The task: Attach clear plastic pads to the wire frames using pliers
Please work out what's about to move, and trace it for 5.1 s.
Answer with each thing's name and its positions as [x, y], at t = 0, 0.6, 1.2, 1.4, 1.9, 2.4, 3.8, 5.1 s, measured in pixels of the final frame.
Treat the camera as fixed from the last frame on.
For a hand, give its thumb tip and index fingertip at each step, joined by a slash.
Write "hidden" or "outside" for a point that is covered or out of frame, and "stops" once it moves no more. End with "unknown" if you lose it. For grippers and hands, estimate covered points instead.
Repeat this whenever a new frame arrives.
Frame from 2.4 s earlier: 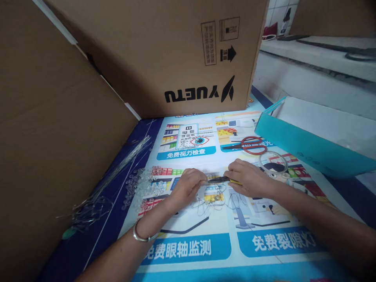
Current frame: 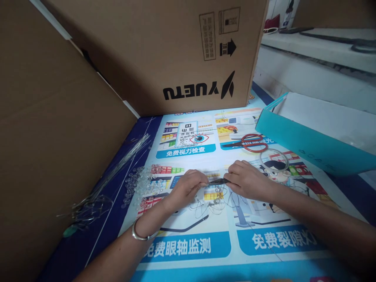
left hand: [205, 184]/[208, 185] [206, 186]/[210, 187] [206, 186]/[209, 187] [205, 190]/[207, 192] [205, 191]/[207, 195] [206, 200]/[209, 200] [205, 188]/[209, 189] [205, 186]/[208, 187]

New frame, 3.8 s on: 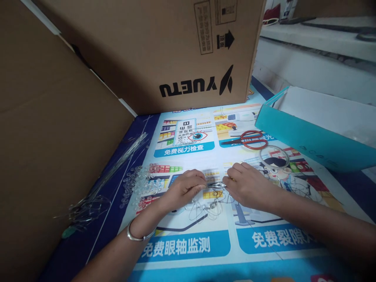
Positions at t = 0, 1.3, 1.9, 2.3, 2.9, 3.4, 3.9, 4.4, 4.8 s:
yellow-handled pliers: [220, 185] [223, 179] [230, 161] [229, 161] [234, 161] stops
wire frame with clear plastic pads: [208, 198] [207, 196] [204, 185] [202, 181] [204, 182] [202, 182] stops
left hand: [203, 187]/[207, 188] [204, 184]/[206, 186] [196, 173]/[200, 175] [192, 170]/[195, 173] stops
right hand: [229, 185]/[229, 184] [229, 183]/[227, 179] [233, 165]/[230, 157] [233, 167]/[229, 161] [253, 177]/[257, 180] [247, 194]/[247, 196] [249, 199]/[242, 201] [242, 194]/[236, 194] [242, 191]/[240, 194]

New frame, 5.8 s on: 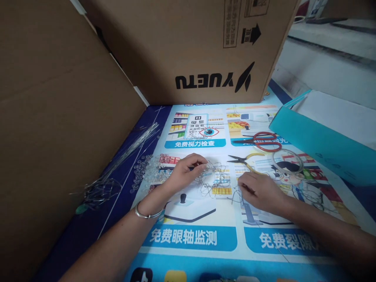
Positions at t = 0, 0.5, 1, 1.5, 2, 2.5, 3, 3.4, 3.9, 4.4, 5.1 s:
left hand: [205, 166]/[208, 164] [202, 186]/[206, 183] [198, 198]/[205, 195] [198, 197]/[202, 197] [199, 198]/[204, 197] [205, 199]/[211, 185] [209, 199]/[214, 181] [212, 187]/[213, 175] [202, 179]/[206, 174] stops
right hand: [245, 186]/[244, 189] [239, 192]/[236, 194] [227, 213]/[224, 211] [224, 214]/[218, 213] [225, 219]/[219, 217] [219, 239]/[218, 227] [225, 235]/[217, 225] [227, 235]/[219, 226] [229, 233]/[226, 228] [250, 225]/[245, 228] [241, 215]/[233, 212]

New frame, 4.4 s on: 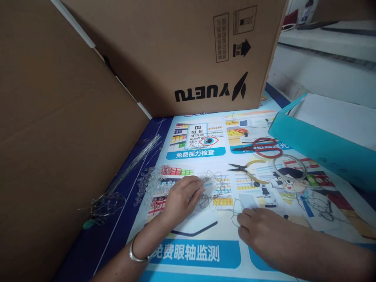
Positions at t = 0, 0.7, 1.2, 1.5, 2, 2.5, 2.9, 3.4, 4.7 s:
right hand: [253, 239]/[248, 242] [243, 228]/[235, 224] [251, 226]/[243, 223] [260, 206]/[258, 210] [258, 221]/[250, 219] [256, 233]/[248, 227] [254, 237]/[250, 233] [249, 230]/[245, 230] [252, 220]/[245, 219]

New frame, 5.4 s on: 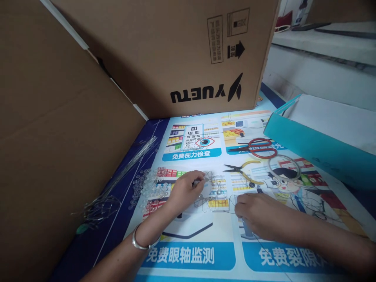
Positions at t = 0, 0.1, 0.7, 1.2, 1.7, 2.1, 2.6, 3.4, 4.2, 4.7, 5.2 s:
wire frame with clear plastic pads: [211, 190] [212, 191] [210, 191] [211, 192] [210, 194] [210, 195] [207, 196] [205, 196] [205, 197] stops
right hand: [248, 218]/[243, 221] [246, 216]/[243, 220] [251, 209]/[243, 214] [245, 208]/[239, 210] [234, 193]/[234, 196] [211, 176]/[211, 178] [214, 180]/[213, 182] [212, 181]/[211, 183] [209, 180]/[210, 181] [223, 178]/[222, 179] [229, 173]/[222, 172]

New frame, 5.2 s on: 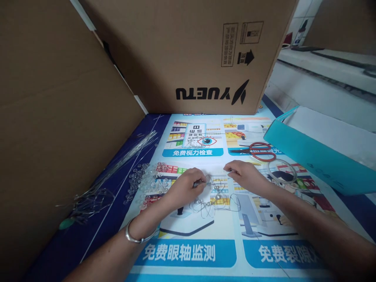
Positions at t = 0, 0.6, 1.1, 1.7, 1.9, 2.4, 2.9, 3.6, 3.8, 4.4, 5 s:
wire frame with clear plastic pads: [210, 196] [210, 196] [207, 197] [206, 198] [207, 198] [208, 198] [207, 199] [207, 201] stops
right hand: [232, 173]/[225, 172] [219, 175]/[215, 179] [209, 180]/[210, 183] [211, 180]/[209, 180] [211, 179]/[209, 180] [213, 180]/[215, 183] [214, 180]/[211, 181] [213, 182]/[215, 187] [214, 183]/[214, 186] [212, 183]/[215, 187] [214, 188]/[213, 190]

